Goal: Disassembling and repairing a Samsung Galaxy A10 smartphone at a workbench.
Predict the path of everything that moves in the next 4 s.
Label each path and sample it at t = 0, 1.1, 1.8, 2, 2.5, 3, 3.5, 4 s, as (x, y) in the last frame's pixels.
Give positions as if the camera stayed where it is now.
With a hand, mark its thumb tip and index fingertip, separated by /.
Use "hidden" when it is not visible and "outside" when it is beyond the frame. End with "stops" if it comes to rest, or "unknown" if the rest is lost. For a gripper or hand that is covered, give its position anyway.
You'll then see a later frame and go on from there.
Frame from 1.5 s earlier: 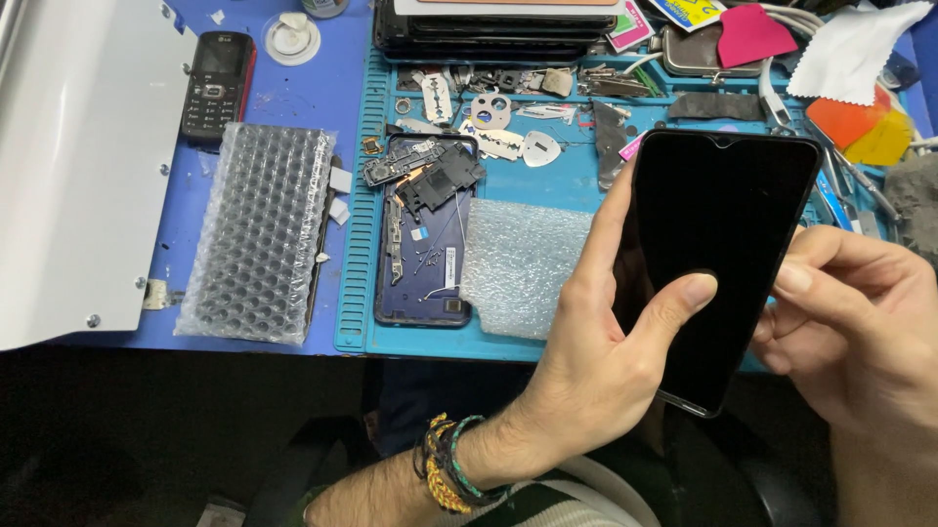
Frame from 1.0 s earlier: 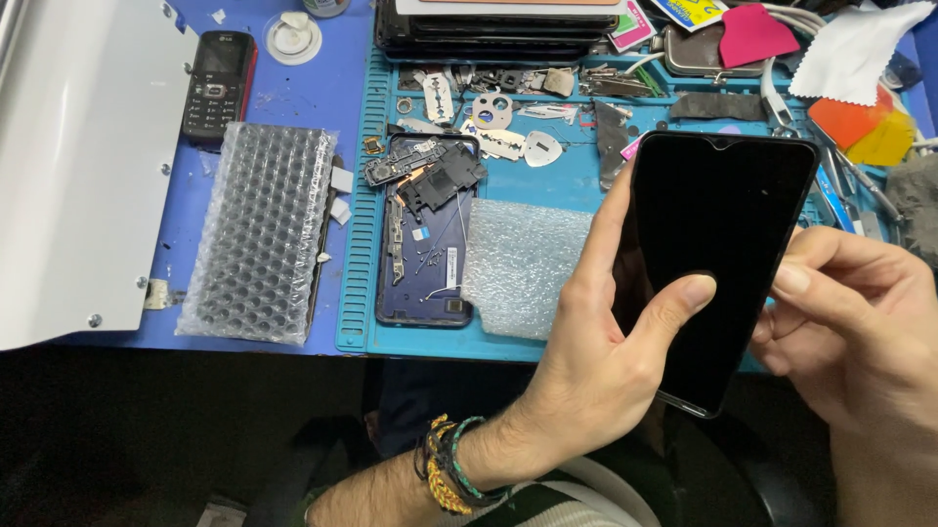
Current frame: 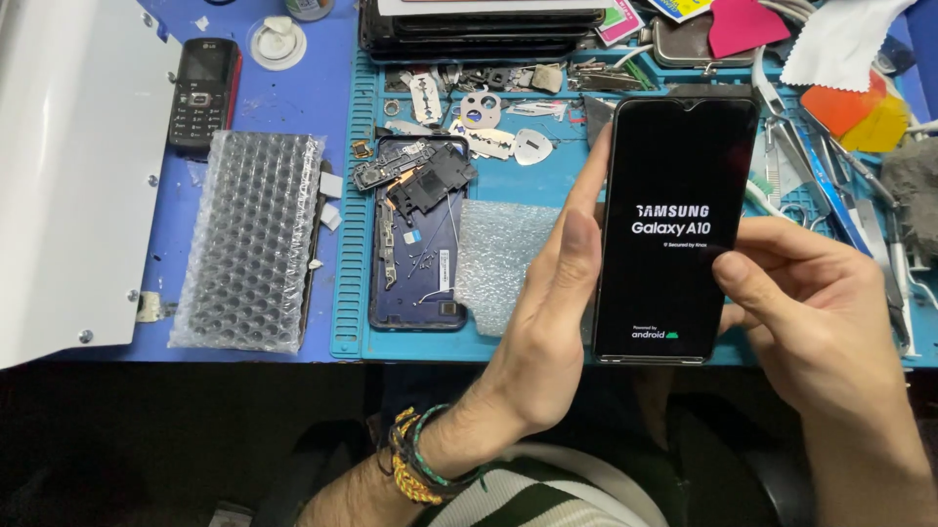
Samsung Galaxy A10 smartphone: (671, 231) (702, 201) (707, 195) (702, 202) (683, 209) (655, 228) (655, 222) (696, 198)
left hand: (583, 222)/(611, 127) (597, 254)/(599, 230) (789, 470)/(832, 471) (654, 237)/(624, 133) (606, 233)/(621, 167) (612, 230)/(611, 211) (618, 227)/(618, 186) (660, 272)/(614, 127)
right hand: (722, 268)/(706, 232) (756, 243)/(743, 208) (759, 240)/(745, 209) (750, 243)/(740, 205) (724, 257)/(718, 219) (690, 283)/(694, 239) (690, 273)/(692, 229) (728, 248)/(734, 212)

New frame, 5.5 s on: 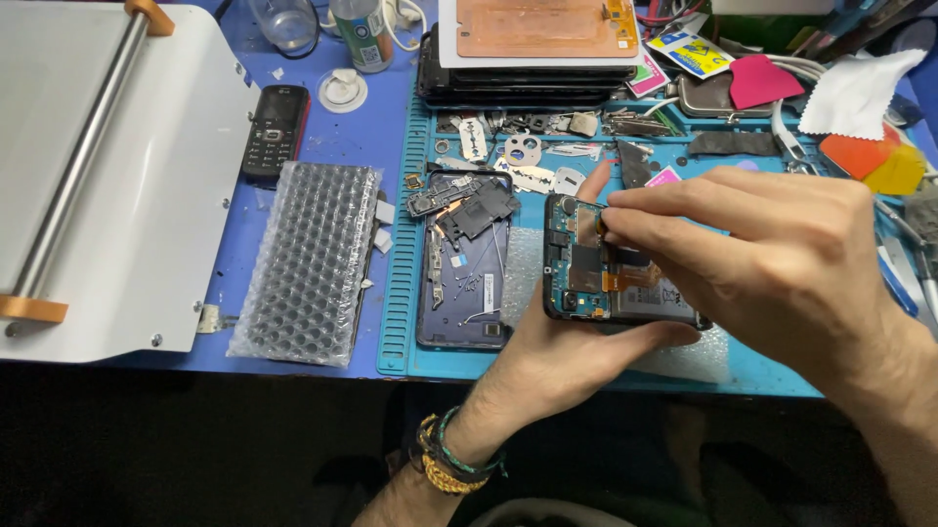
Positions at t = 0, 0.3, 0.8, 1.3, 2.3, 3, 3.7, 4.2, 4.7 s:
Samsung Galaxy A10 smartphone: (623, 266) (618, 266) (625, 256) (643, 244) (660, 251) (654, 260) (677, 299) (627, 302) (627, 302)
orange flex cable: (645, 275) (637, 274) (646, 264) (650, 251) (669, 254) (672, 267) (684, 305) (649, 324) (669, 326)
dark gray precision screwdriver: (807, 256) (807, 256) (807, 256) (807, 256) (854, 290) (808, 221) stops
left hand: (688, 344)/(621, 172) (685, 348)/(632, 186) (682, 321)/(580, 160) (709, 310)/(629, 179) (714, 310)/(615, 170) (706, 322)/(678, 229) (607, 275)/(534, 201) (598, 357)/(598, 351) (587, 367)/(596, 368)
right hand: (650, 229)/(621, 212) (663, 231)/(625, 206) (780, 202)/(792, 161) (768, 324)/(784, 362) (834, 287)/(856, 277) (701, 353)/(736, 202) (724, 359)/(716, 246) (692, 356)/(672, 319) (656, 354)/(626, 326)

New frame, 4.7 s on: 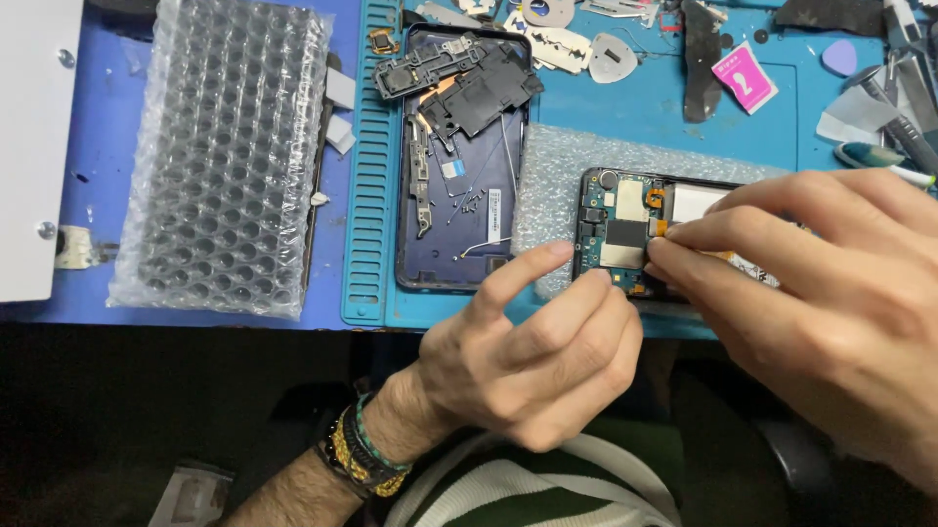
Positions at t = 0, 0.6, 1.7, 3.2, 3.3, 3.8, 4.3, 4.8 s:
left hand: (621, 316)/(634, 317) (618, 327)/(627, 324) (660, 313)/(643, 238) (656, 347)/(609, 344) (657, 342)/(601, 353) (643, 339)/(594, 368) (690, 336)/(663, 221) (710, 345)/(675, 236)
right hand: (699, 292)/(665, 256) (677, 254)/(667, 237) (681, 220)/(675, 207) (654, 196)/(660, 186) (645, 209)/(651, 192) (701, 173)/(718, 170) (899, 186)/(910, 136) (883, 266)/(889, 208)

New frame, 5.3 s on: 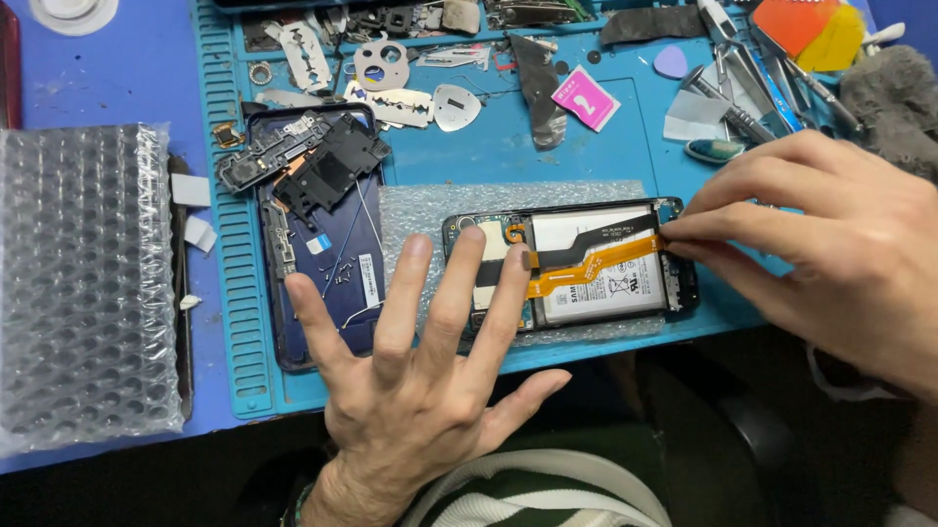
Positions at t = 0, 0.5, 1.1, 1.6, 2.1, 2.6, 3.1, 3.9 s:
orange flex cable: (594, 263) (594, 263) (590, 260) (593, 254) (600, 102) (333, 254) stops
left hand: (579, 367)/(524, 253) (578, 364)/(526, 252) (574, 374)/(523, 256) (541, 365)/(482, 330) (466, 407)/(475, 407) (462, 436)/(478, 438) (517, 363)/(508, 326) (519, 357)/(506, 318)
right hand: (705, 249)/(683, 230) (705, 248)/(670, 232) (735, 241)/(704, 221) (695, 281)/(654, 239) (655, 101)/(640, 77) (477, 133)/(444, 111) (662, 237)/(639, 204) (620, 254)/(590, 213)

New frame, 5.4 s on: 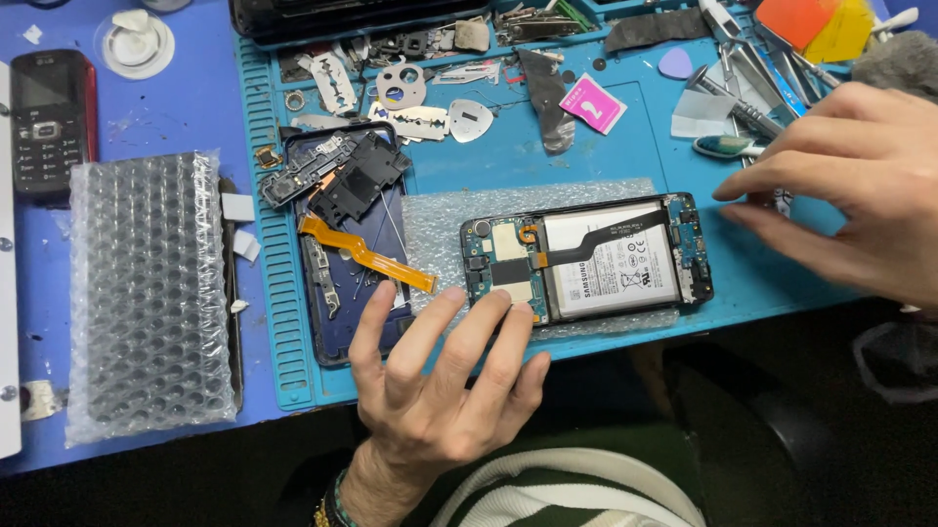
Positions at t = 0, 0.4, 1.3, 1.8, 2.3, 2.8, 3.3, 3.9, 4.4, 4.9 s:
left hand: (542, 344)/(530, 308) (541, 345)/(530, 310) (555, 353)/(525, 287) (590, 384)/(546, 268) (555, 370)/(501, 301) (531, 356)/(498, 319) (469, 359)/(443, 384) (479, 361)/(455, 388) (492, 361)/(464, 390) (491, 358)/(473, 381)
right hand: (756, 213)/(733, 193) (754, 253)/(745, 227) (638, 328)/(602, 207) (591, 291)/(566, 252) (563, 253)/(543, 222) (540, 256)/(512, 228) (593, 292)/(563, 265) (544, 343)/(532, 326) (556, 349)/(538, 326) (568, 354)/(531, 316)

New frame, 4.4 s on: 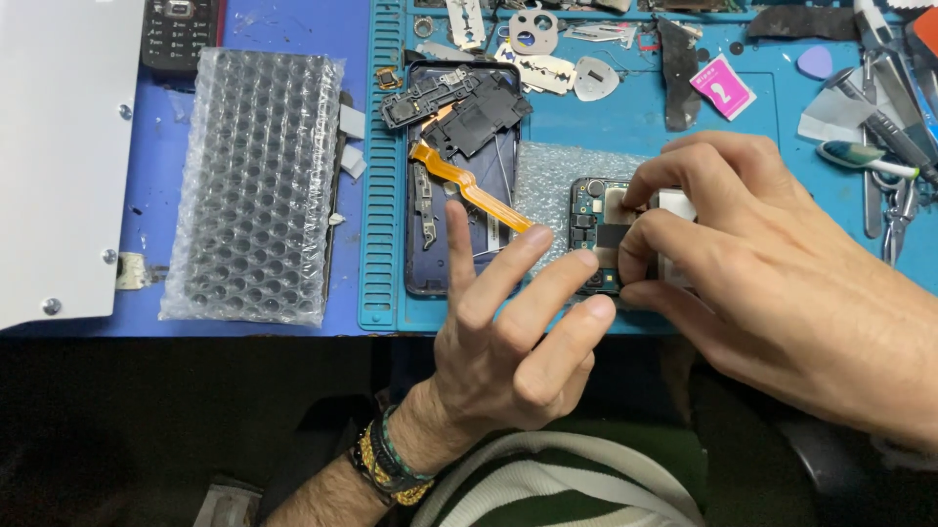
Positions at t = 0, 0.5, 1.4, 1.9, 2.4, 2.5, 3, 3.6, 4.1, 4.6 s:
dark gray precision screwdriver: (894, 135) (894, 135) (894, 135) (909, 118) outside (894, 134) (825, 159) (780, 154) (773, 149) (747, 141)
green and white toothbrush: (868, 160) (868, 160) (856, 168) (845, 183) (845, 183) hidden hidden hidden hidden hidden
left hand: (598, 301)/(594, 310) (596, 300)/(599, 306) (640, 317)/(648, 272) (644, 318)/(654, 278) (618, 306)/(630, 279) (619, 307)/(628, 282) (631, 311)/(630, 269) (659, 373)/(674, 276) (655, 366)/(672, 277) (655, 365)/(670, 274)
right hand: (663, 303)/(652, 276) (669, 312)/(649, 264) (862, 203)/(890, 145) (917, 144)/outside outside/(923, 65) (886, 138)/(891, 89) (781, 169)/(812, 142) (733, 170)/(776, 128) (713, 171)/(788, 102) (704, 190)/(824, 66)

